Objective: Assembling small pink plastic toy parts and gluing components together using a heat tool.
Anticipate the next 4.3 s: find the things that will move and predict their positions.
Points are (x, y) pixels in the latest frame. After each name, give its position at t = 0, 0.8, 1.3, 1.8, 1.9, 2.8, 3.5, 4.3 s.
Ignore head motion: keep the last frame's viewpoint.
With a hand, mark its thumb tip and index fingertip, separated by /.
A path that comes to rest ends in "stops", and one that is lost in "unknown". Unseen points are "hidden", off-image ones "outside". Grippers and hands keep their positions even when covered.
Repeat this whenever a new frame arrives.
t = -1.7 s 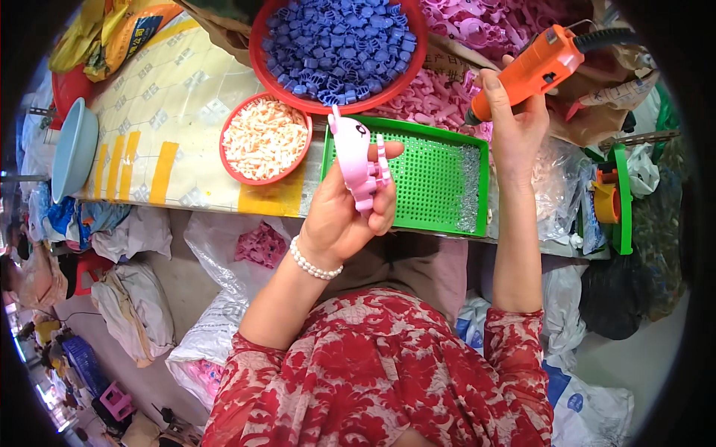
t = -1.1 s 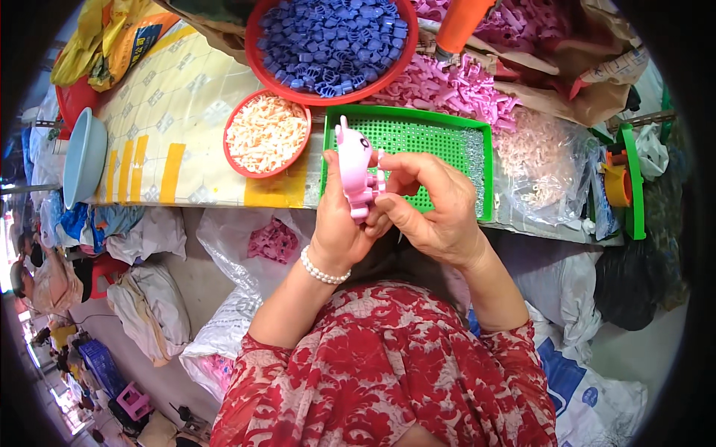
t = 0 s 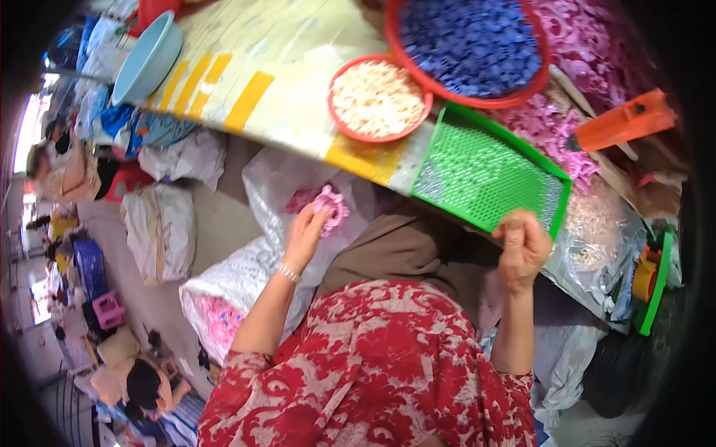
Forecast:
pink toy body shell: hidden hidden hidden hidden hidden (497, 83) (456, 148) (439, 160)
left hand: (328, 214)/(325, 210) (479, 72)/(484, 63) outside (550, 33)/(545, 16) (565, 36)/(558, 26) (495, 77)/(466, 68) (459, 153)/(451, 118) (424, 146)/(442, 129)
right hand: (512, 217)/(504, 230) (500, 240)/(504, 251) (520, 254)/(524, 264) (509, 257)/(517, 262) (508, 256)/(515, 261) (541, 255)/(552, 242) (474, 187)/(486, 163) (504, 77)/(505, 67)

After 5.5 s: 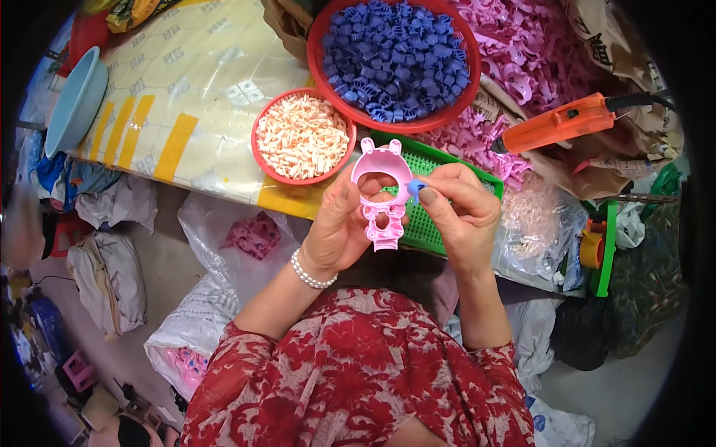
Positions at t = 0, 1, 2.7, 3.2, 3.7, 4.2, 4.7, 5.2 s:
pink toy body shell: (383, 196) (396, 212) (342, 232) (334, 231) (308, 204) (359, 203) (377, 210) (381, 217)
small blue plastic insert: (416, 190) (391, 240) hidden hidden hidden hidden hidden hidden
small cream plastic lever: hidden hidden hidden hidden (344, 176) (388, 224) (403, 239) (406, 249)
left hand: (346, 182)/(382, 154) (381, 189)/(405, 179) (344, 250)/(349, 208) (332, 248)/(338, 204) (319, 212)/(314, 178) (380, 208)/(373, 183) (401, 220)/(390, 196) (400, 223)/(397, 205)
right hand: (418, 195)/(418, 180) (409, 245)/(406, 229) (352, 157)/(352, 148) (331, 153)/(332, 149) (360, 181)/(362, 174) (398, 230)/(399, 223) (407, 241)/(415, 242) (410, 255)/(415, 244)

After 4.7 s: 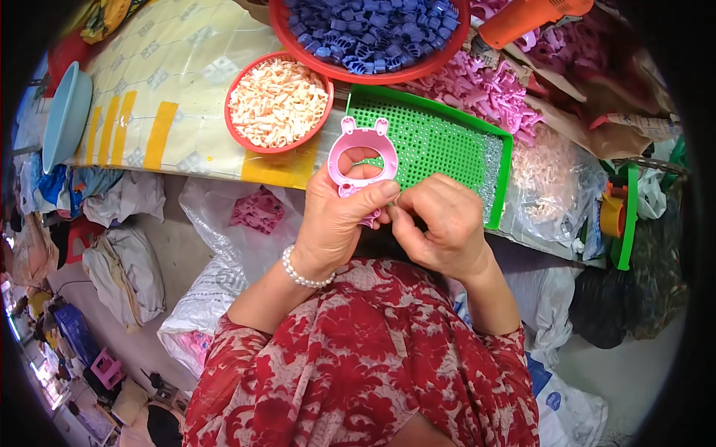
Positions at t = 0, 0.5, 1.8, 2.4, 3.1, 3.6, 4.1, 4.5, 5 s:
pink toy body shell: (362, 170) (368, 177) (388, 202) (390, 211) (389, 208) (386, 203) (387, 207) stops
small cream plastic lever: (395, 201) (398, 213) (391, 221) (391, 232) (391, 227) (391, 224) (392, 229) stops
left hand: (389, 179)/(378, 154) (390, 183)/(387, 163) (356, 162)/(390, 195) (364, 168)/(393, 210) (363, 178)/(399, 207) (357, 168)/(398, 189) (360, 167)/(390, 202) (368, 171)/(392, 209) (369, 175)/(401, 203)
right hand: (401, 203)/(409, 204) (404, 219)/(405, 206) (409, 226)/(407, 215) (411, 238)/(405, 228) (397, 230)/(403, 224) (401, 223)/(407, 216) (409, 228)/(405, 219) (411, 232)/(398, 223) (410, 234)/(397, 225)

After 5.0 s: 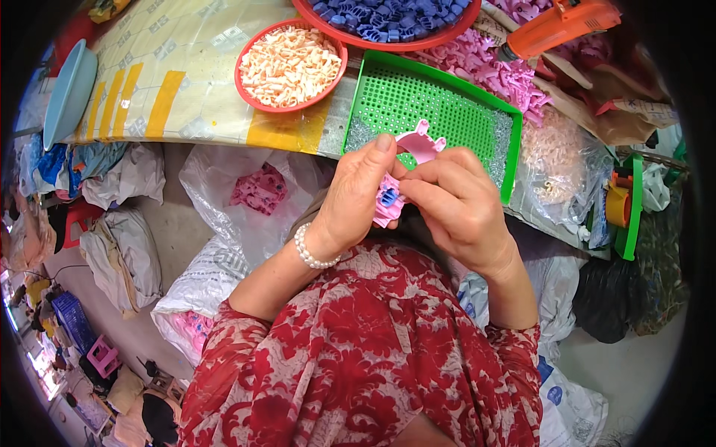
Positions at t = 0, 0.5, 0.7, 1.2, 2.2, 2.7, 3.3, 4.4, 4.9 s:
pink toy body shell: (404, 173) (410, 166) (411, 166) (413, 170) (414, 166) (424, 172) (428, 178) (440, 184) (447, 190)
small blue plastic insert: (389, 197) (395, 195) (397, 193) (397, 196) hidden hidden hidden hidden (430, 209)
small cream plastic lever: (406, 193) (411, 191) (409, 186) hidden hidden hidden hidden hidden (446, 208)
small cream plastic lever: hidden hidden hidden hidden hidden hidden hidden (550, 186) (496, 204)
left hand: (382, 133)/(412, 169) (381, 135)/(413, 127) (389, 142)/(414, 125) (387, 141)/(420, 137) (424, 178)/(425, 155) (434, 186)/(434, 162) (438, 192)/(439, 170) (440, 190)/(445, 174) (418, 155)/(452, 173)
right hand: (422, 200)/(409, 188) (422, 197)/(431, 185) (419, 196)/(427, 184) (416, 196)/(422, 187) (551, 199)/(552, 198) (550, 174)/(554, 173) (551, 177)/(553, 174) (548, 188)/(551, 189) (501, 208)/(499, 200)

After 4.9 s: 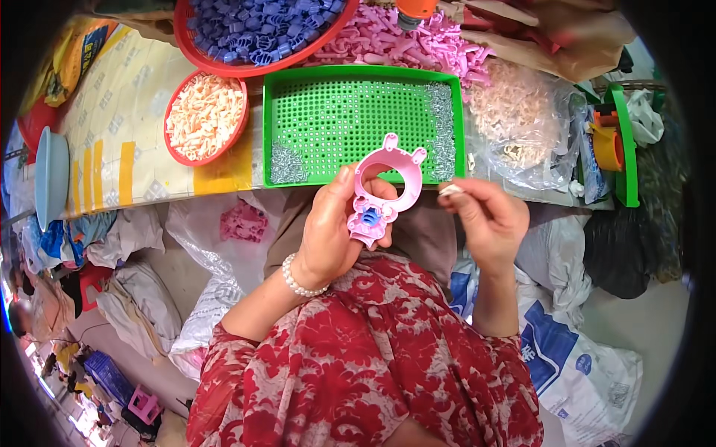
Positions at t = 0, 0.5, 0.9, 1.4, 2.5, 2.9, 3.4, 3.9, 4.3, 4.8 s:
pink toy body shell: (384, 191) (390, 193) (391, 194) (390, 194) (386, 183) (390, 185) (387, 192) (373, 186) (362, 186) (296, 180)
small blue plastic insert: (369, 217) (375, 219) (378, 219) (376, 218) (376, 213) (389, 221) hidden hidden hidden hidden
small cream plastic lever: (450, 190) (381, 205) (376, 202) (373, 204) hidden hidden hidden hidden hidden hidden
left hand: (340, 165)/(388, 170) (344, 166)/(390, 173) (366, 166)/(400, 162) (368, 165)/(402, 166) (370, 177)/(388, 159) (384, 189)/(393, 165) (395, 212)/(394, 185) (380, 207)/(375, 168) (372, 214)/(357, 154) (280, 211)/(310, 126)
right hand: (457, 193)/(452, 185) (403, 215)/(402, 199) (404, 214)/(394, 195) (404, 210)/(393, 196) (436, 190)/(454, 148) (414, 178)/(407, 150) (408, 187)/(403, 159) (435, 79)/(428, 60) (423, 58)/(411, 48) (419, 62)/(415, 45)

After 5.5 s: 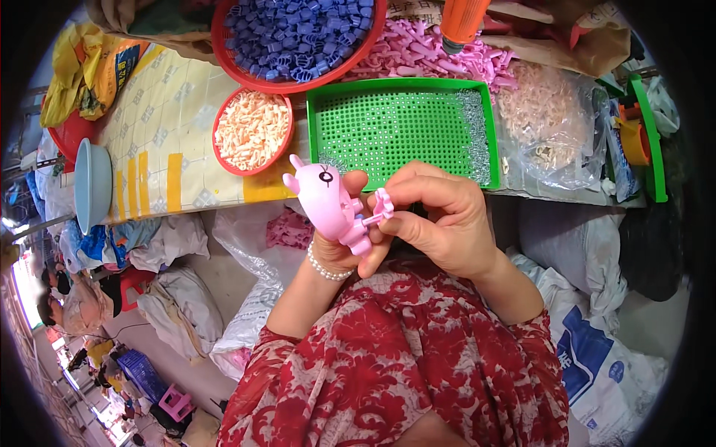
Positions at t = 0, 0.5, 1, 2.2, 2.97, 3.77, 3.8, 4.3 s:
pink toy body shell: (329, 205) (354, 206) (356, 197) (376, 191) (385, 197) (382, 185) (382, 187) (391, 185)
small pink toy arm: (381, 207) (393, 210) (391, 204) (407, 201) (417, 179) (414, 176) (415, 179) (424, 181)
left hand: (316, 215)/(355, 161) (323, 224)/(376, 171) (326, 216)/(385, 174) (353, 209)/(392, 180) (402, 213)/(393, 182) (388, 198)/(393, 168) (389, 199)/(396, 169) (398, 197)/(410, 172)
right hand: (385, 222)/(379, 205) (395, 228)/(398, 218) (395, 222)/(398, 223) (407, 214)/(408, 212) (421, 192)/(427, 197) (519, 62)/(524, 65) (518, 59)/(523, 62) (523, 48)/(523, 47)

